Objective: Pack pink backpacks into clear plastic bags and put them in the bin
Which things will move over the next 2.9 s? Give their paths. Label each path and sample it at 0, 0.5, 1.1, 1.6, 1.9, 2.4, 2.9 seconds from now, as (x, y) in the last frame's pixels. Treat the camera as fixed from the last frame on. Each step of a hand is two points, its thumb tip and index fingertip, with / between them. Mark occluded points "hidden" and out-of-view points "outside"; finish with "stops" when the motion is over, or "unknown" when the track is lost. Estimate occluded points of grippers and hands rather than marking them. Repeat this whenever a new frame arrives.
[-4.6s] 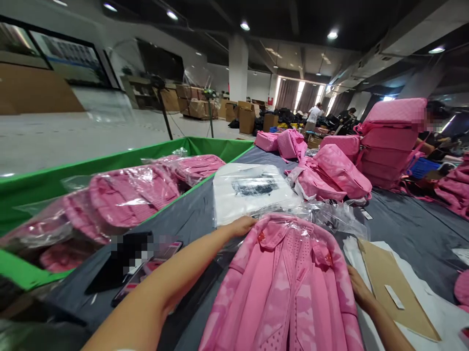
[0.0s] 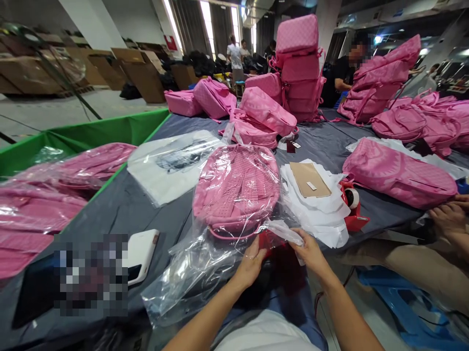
white tissue paper piece: (284, 232) (286, 235) (278, 239) (287, 241) (287, 245) (286, 251) (287, 276)
right hand: (287, 240)/(285, 234) (291, 247)/(287, 241) (281, 251)/(279, 245) (295, 258)/(289, 250) (302, 263)/(296, 255) (299, 283)/(288, 272) (303, 281)/(295, 263)

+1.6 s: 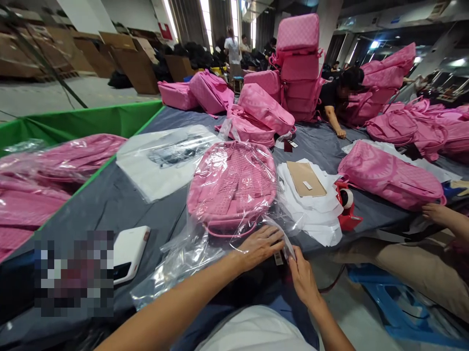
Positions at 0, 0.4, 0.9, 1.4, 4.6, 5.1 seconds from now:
clear plastic bag: (231, 195) (231, 195) (231, 195) (231, 195) (234, 206) (235, 205)
white tissue paper piece: (283, 239) (283, 243) (282, 248) (282, 273) hidden hidden
left hand: (277, 247)/(284, 244) (276, 255)/(276, 254) (288, 257)/(290, 257) (274, 258)/(282, 261) (165, 263)/(172, 268) (161, 267)/(168, 265)
right hand: (291, 255)/(285, 248) (298, 260)/(291, 252) (294, 280)/(283, 269) (297, 278)/(290, 260) (306, 222)/(309, 232) (303, 221)/(307, 231)

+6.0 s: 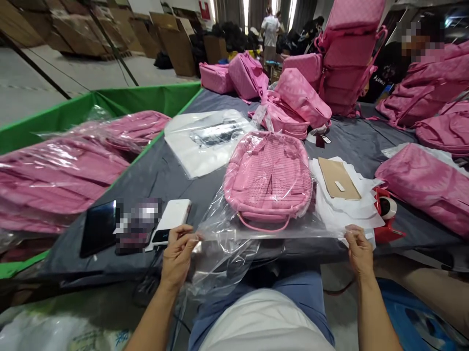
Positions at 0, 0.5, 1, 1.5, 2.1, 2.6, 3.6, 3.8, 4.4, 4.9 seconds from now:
left hand: (198, 236)/(200, 240) (211, 210)/(212, 208) (256, 228)/(250, 224) (252, 202)/(243, 211) (253, 204)/(243, 212) (258, 205)/(243, 213) (252, 204)/(242, 210) (252, 204)/(241, 210) (252, 204)/(244, 211) (238, 198)/(239, 201)
right hand: (344, 233)/(346, 238) (338, 215)/(333, 215) (340, 215)/(336, 215) (340, 213)/(338, 215) (406, 234)/(405, 240) (393, 219)/(394, 230) (334, 214)/(339, 221) (281, 210)/(289, 208) (275, 214)/(284, 209) (274, 212)/(284, 208)

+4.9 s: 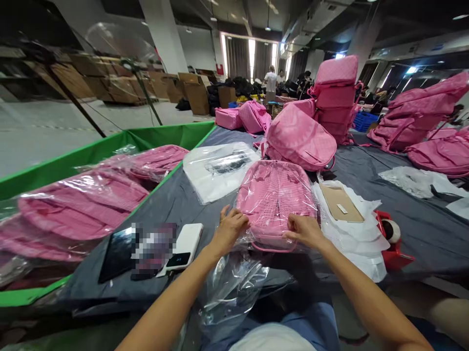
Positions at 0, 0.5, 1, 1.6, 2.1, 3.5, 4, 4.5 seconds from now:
pink backpack: (276, 203) (270, 204) (268, 205) (274, 204) (278, 202) (292, 205) (256, 154) (112, 125)
clear plastic bag: (276, 208) (270, 208) (267, 209) (273, 209) (278, 206) (293, 206) (255, 155) (112, 125)
left hand: (248, 221)/(249, 225) (247, 221)/(249, 223) (243, 223)/(246, 222) (249, 224)/(249, 226) (251, 221)/(250, 225) (262, 204)/(259, 190) (145, 193)/(148, 164) (268, 256)/(267, 236)
right hand: (281, 235)/(291, 230) (406, 241)/(406, 249) (404, 242)/(407, 254) (389, 247)/(387, 263) (260, 225)/(263, 218) unknown

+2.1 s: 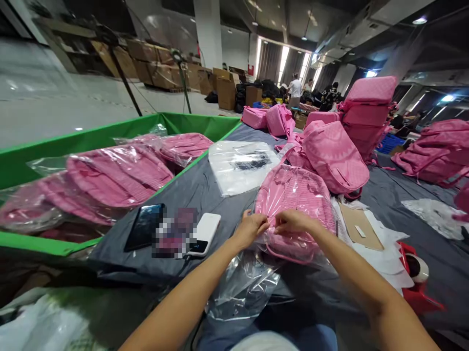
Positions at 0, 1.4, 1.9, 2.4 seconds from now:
pink backpack: (295, 211) (309, 216) (292, 161) (170, 111)
clear plastic bag: (295, 214) (309, 217) (291, 161) (170, 111)
left hand: (268, 224)/(266, 228) (283, 209)/(280, 194) (207, 182)/(202, 153) (277, 263)/(279, 241)

